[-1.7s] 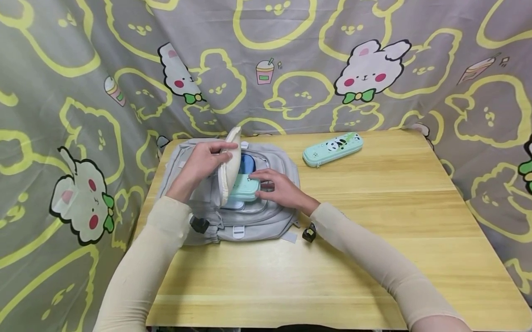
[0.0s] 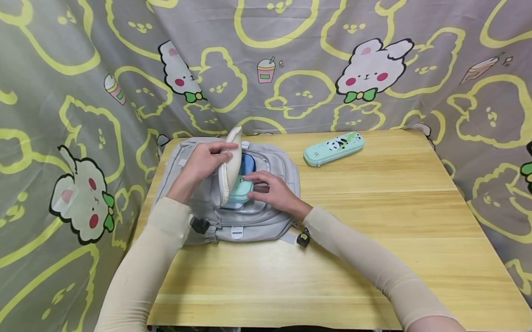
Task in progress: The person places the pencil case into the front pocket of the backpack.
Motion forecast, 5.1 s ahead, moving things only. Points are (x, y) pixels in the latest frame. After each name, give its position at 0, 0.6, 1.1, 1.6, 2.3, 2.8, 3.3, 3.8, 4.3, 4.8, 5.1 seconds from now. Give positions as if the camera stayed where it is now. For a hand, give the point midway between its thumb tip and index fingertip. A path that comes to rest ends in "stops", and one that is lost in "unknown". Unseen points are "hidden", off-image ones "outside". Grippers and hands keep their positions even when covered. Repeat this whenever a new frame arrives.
right hand: (245, 187) (252, 188) (272, 181) (293, 172) (317, 160) (330, 156) (339, 153) (344, 150) (346, 147) stops

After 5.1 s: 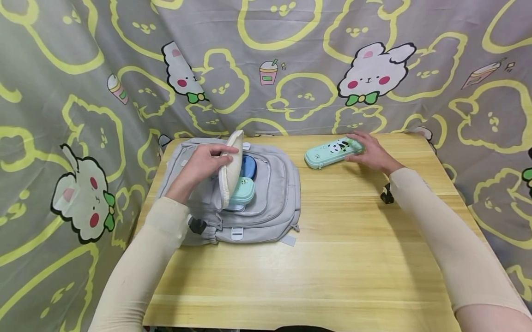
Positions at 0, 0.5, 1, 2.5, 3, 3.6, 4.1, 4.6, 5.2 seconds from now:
mint green panda pencil case: (334, 151) (334, 151) (334, 152) (340, 158) (341, 158) (336, 158) (330, 161) (323, 163) (315, 166)
right hand: (348, 146) (345, 149) (346, 152) (356, 160) (358, 160) (352, 160) (346, 161) (340, 164) (333, 167)

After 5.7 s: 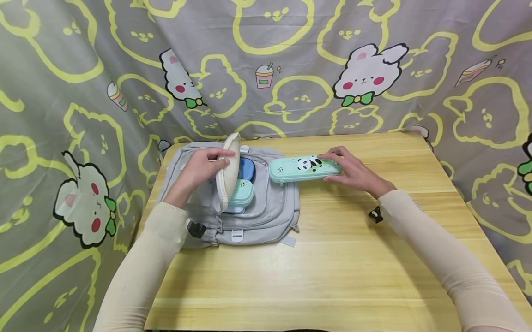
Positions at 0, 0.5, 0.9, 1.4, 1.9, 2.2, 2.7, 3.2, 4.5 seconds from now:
mint green panda pencil case: (305, 168) (299, 169) (293, 169) (287, 169) (281, 168) (276, 167) (269, 167) (265, 168) (260, 169)
right hand: (322, 169) (316, 170) (310, 170) (305, 170) (297, 170) (293, 169) (284, 170) (282, 171) (278, 171)

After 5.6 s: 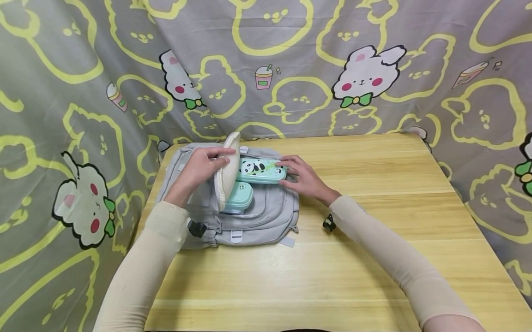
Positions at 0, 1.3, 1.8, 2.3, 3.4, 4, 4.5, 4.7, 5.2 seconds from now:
mint green panda pencil case: (258, 171) (254, 170) (253, 170) (251, 171) stops
left hand: (230, 155) (231, 155) (233, 154) (234, 153) (238, 152) (239, 152) (240, 152) (240, 151) (243, 147)
right hand: (277, 173) (274, 174) (270, 174) (263, 174) (251, 172) (246, 170) (246, 170) (247, 170) (263, 168)

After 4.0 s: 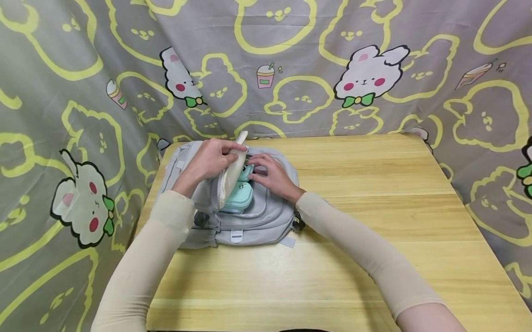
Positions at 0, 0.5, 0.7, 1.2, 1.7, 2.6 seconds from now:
left hand: (240, 152) (241, 151) (242, 150) (244, 147) (254, 155) (264, 167)
right hand: (247, 170) (247, 170) (248, 170) (264, 168) (285, 159) (307, 146)

